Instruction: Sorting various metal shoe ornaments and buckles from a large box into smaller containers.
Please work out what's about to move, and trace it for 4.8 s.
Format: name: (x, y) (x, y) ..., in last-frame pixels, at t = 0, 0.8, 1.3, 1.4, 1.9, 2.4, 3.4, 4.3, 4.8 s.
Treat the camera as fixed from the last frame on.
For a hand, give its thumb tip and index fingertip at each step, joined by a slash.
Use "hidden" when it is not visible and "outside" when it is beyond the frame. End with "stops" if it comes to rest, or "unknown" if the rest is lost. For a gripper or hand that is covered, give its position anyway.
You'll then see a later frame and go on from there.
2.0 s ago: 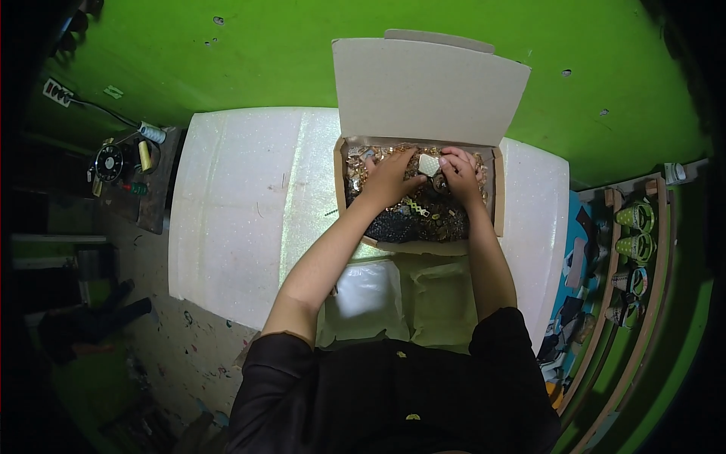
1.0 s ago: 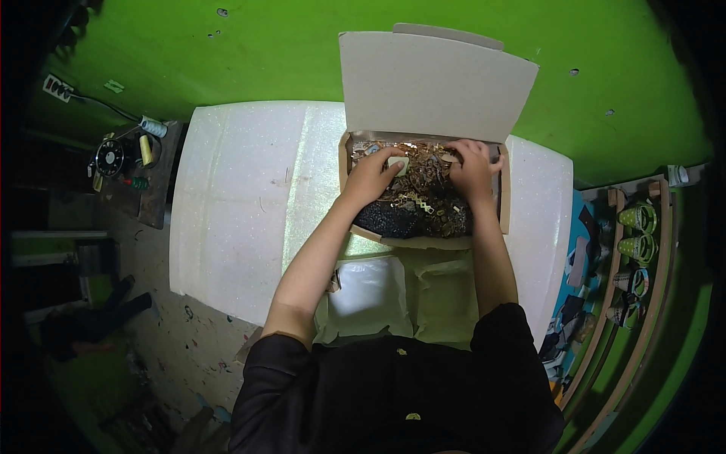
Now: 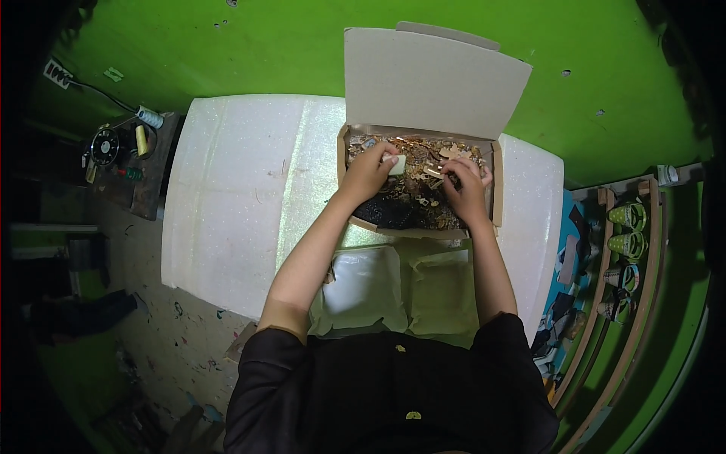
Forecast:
square pale gold plate ornament: (396, 165) hidden hidden hidden (363, 159) stops
gold H-shaped buckle: hidden hidden (402, 162) (396, 165) (401, 192) (400, 175) (318, 251) (323, 256) (322, 259)
gold H-shaped buckle: (433, 173) (438, 173) (438, 170) (434, 168) (416, 189) (420, 185) (355, 258) (353, 248) (350, 250)
left hand: (396, 162)/(392, 156) (398, 176)/(410, 163) (398, 169)/(402, 168) (394, 172)/(398, 170) (395, 198)/(398, 191) (395, 182)/(392, 175) (318, 262)/(314, 254) stops
right hand: (445, 179)/(443, 172) (438, 184)/(435, 174) (447, 185)/(445, 170) (444, 186)/(448, 166) (435, 205)/(432, 195) (420, 209)/(418, 200) (359, 281)/(356, 275) (349, 276)/(350, 271) (348, 272)/(350, 267)

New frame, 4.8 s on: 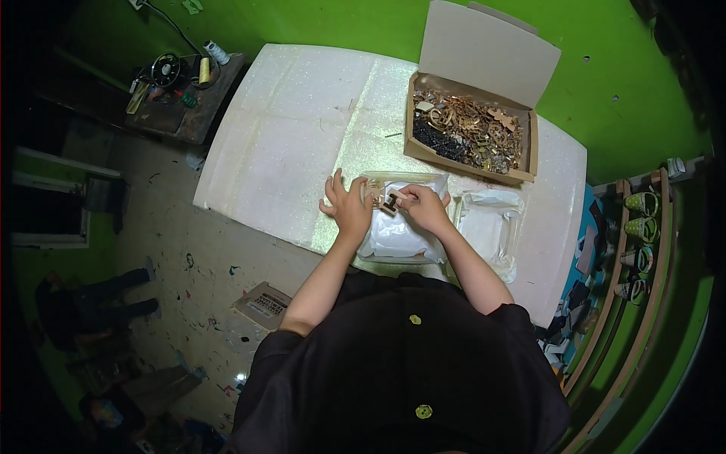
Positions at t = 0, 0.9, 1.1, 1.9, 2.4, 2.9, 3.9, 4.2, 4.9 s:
gold H-shaped buckle: (390, 203) (365, 195) (368, 195) (367, 194) (367, 195) (391, 176) stops
gold H-shaped buckle: hidden hidden hidden hidden hidden hidden (457, 123) (440, 130) (424, 128)
left hand: (371, 197)/(366, 187) (365, 205)/(363, 186) (370, 206)/(366, 185) (367, 203)/(365, 183) (360, 197)/(359, 177) (362, 189)/(359, 182) (373, 150)/(363, 132) (428, 135)/(421, 118) (427, 127)/(422, 129)
right hand: (398, 202)/(399, 200) (376, 185)/(380, 180) (377, 190)/(383, 181) (376, 203)/(378, 191) (378, 206)/(377, 190) (431, 188)/(440, 168) (450, 124)/(454, 122) (450, 133)/(451, 128) (478, 152)/(478, 136)

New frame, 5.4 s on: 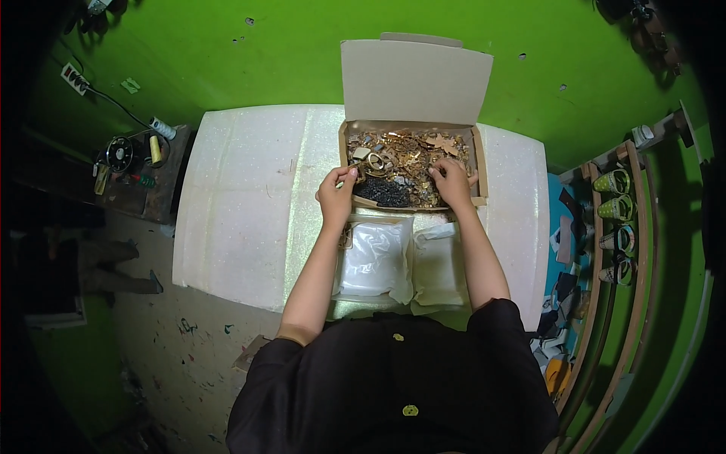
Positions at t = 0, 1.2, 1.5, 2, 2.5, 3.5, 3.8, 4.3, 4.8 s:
gold H-shaped buckle: (357, 174) (346, 245) (349, 250) (356, 246) (350, 225) (347, 227) (348, 225) (341, 230) hidden
left hand: (354, 171)/(351, 172) (336, 244)/(341, 239) (341, 250)/(345, 245) (325, 242)/(325, 229) (339, 235)/(329, 211) (340, 234)/(335, 220) (340, 232)/(335, 218) (330, 210)/(322, 185) (359, 184)/(359, 162)
right hand: (431, 170)/(435, 165) (353, 247)/(354, 234) (356, 249)/(356, 239) (361, 247)/(360, 244) (353, 225)/(357, 220) (350, 230)/(358, 222) (351, 231)/(359, 222) (362, 223)/(365, 209) (384, 163)/(386, 155)

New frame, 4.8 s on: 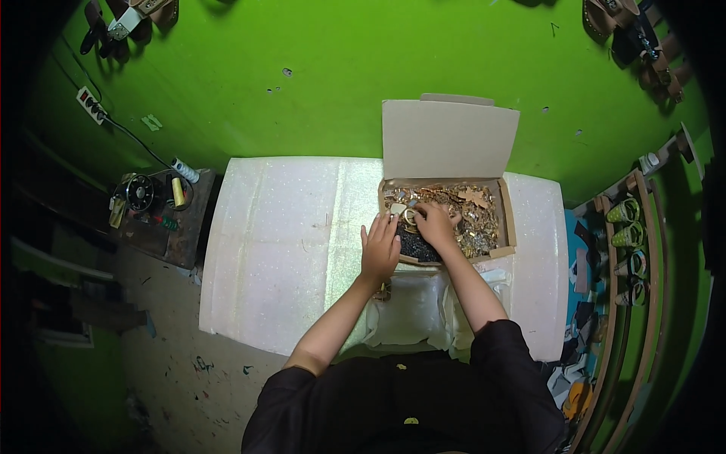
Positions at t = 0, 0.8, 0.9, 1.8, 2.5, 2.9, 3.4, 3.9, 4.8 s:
square pale gold plate ornament: (397, 209) (413, 228) (410, 235) (406, 235) (407, 235) (403, 233) (392, 223) (396, 222) (381, 265)
flat pale gold buckle: hidden hidden hidden hidden hidden hidden hidden (426, 206) (415, 259)
left hand: (395, 240)/(395, 218) (407, 242)/(398, 219) (408, 244)/(401, 229) (405, 243)/(398, 241) (406, 243)/(399, 242) (402, 240)/(396, 239) (392, 233)/(388, 234) (395, 229)/(390, 232) (376, 268)/(373, 266)
right hand: (416, 217)/(417, 208) (421, 230)/(424, 223) (419, 238)/(418, 230) (432, 227)/(429, 221) (434, 202)/(434, 200) (418, 210)/(415, 201) (414, 213)/(408, 201) (429, 199)/(428, 206) (427, 252)/(424, 252)

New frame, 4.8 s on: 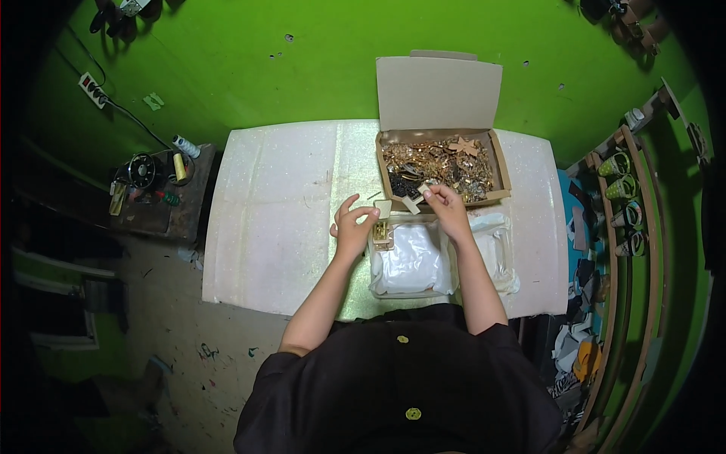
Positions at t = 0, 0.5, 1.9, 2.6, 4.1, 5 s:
square pale gold plate ornament: (382, 209) (377, 233) (381, 234) (405, 234) stops
flat pale gold buckle: (414, 201) (404, 238) (402, 235) hidden hidden hidden
left hand: (377, 213)/(374, 214) (370, 236)/(367, 234) (374, 236)/(371, 234) (379, 235)/(374, 219) (384, 228)/(381, 213) (416, 190)/(408, 165)
right hand: (425, 193)/(423, 195) (415, 238)/(408, 232) (406, 246)/(410, 238) (415, 233)/(415, 232) (416, 183)/(418, 168) (434, 168)/(431, 170)

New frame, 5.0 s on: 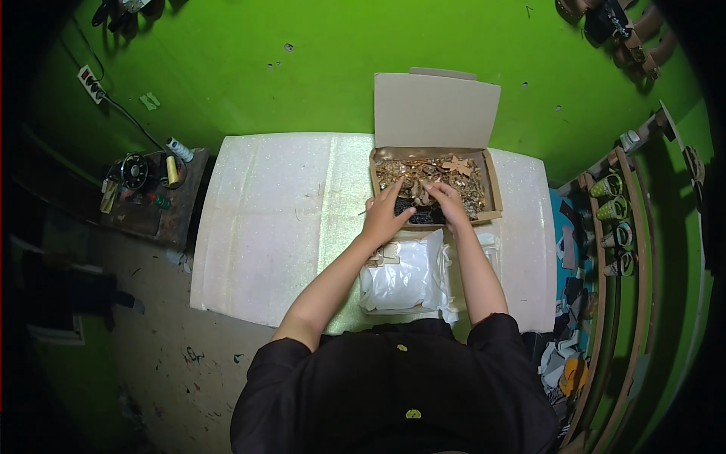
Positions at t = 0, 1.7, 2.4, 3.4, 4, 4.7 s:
rounded gold slotted buckle: hidden hidden hidden (394, 202) (392, 195) (369, 241)
rounded gold slotted buckle: hidden hidden hidden hidden (425, 180) (394, 254)
left hand: (409, 209)/(403, 184) (412, 203)/(404, 204) (405, 210)/(399, 206) (393, 207)/(387, 206) (383, 203)/(381, 198) (359, 235)/(357, 235)
right hand: (428, 187)/(425, 189) (433, 198)/(432, 194) (419, 210)/(418, 199) (425, 178)/(426, 179) (435, 187)/(432, 184) (400, 264)/(401, 262)

